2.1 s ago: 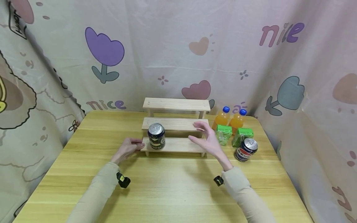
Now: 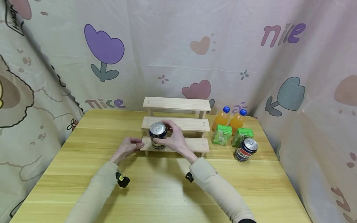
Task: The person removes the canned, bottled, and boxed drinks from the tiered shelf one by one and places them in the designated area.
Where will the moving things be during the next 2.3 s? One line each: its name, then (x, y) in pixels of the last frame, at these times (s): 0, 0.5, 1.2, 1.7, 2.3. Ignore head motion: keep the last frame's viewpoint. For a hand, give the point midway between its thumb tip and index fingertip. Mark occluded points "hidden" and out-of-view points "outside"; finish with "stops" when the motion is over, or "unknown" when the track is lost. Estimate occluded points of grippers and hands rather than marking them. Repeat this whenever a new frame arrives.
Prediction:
dark soda can with yellow lettering: (158, 136) (175, 133) (211, 134) (223, 140) (224, 145)
right hand: (153, 132) (171, 129) (210, 130) (223, 135) (224, 142)

